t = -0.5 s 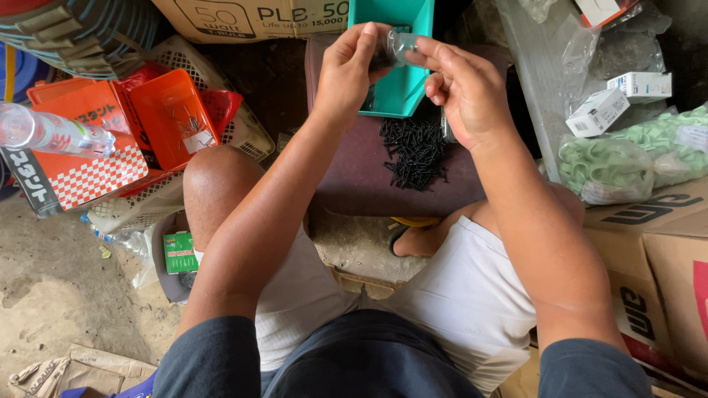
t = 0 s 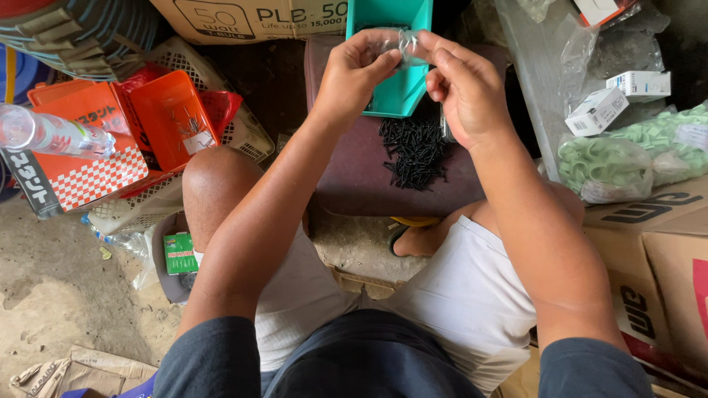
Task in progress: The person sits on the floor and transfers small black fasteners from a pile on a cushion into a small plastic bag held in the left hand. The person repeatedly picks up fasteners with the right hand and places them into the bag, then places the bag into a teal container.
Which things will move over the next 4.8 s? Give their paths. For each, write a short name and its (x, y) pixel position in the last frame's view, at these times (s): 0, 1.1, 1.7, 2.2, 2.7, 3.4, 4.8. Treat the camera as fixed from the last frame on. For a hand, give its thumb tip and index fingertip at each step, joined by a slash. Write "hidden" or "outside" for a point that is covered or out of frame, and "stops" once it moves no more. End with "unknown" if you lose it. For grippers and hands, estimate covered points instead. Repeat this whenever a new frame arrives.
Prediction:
left hand: (399, 54)/(402, 41) (383, 32)/(400, 33) (372, 29)/(394, 35) (356, 29)/(376, 34) (352, 29)/(371, 29) (355, 25)/(376, 28) (381, 38)/(399, 45)
right hand: (440, 53)/(421, 36) (426, 69)/(429, 50) (431, 66)/(433, 75) (417, 157)/(409, 158) (410, 126)/(414, 136) (418, 112)/(409, 110) (440, 59)/(420, 50)

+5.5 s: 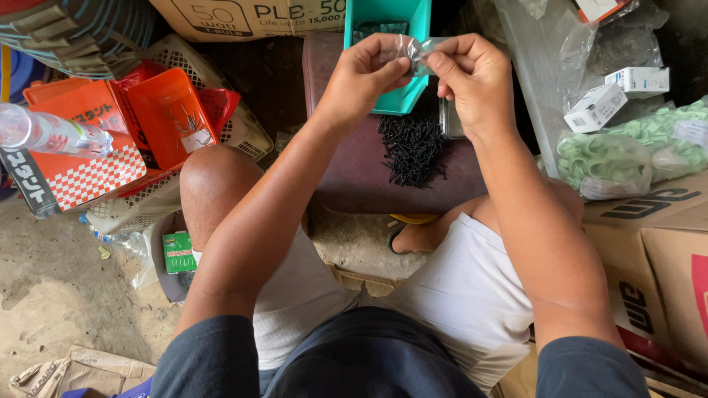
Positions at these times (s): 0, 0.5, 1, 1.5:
small clear plastic bag of black fasteners: (414, 53) (417, 55) (419, 54) (401, 44)
left hand: (408, 62)/(413, 48) (405, 58)/(410, 55) (406, 58)/(413, 53) (372, 31)/(386, 36)
right hand: (431, 55)/(438, 55) (429, 55)/(434, 37) (421, 64)/(426, 57) (460, 43)/(451, 48)

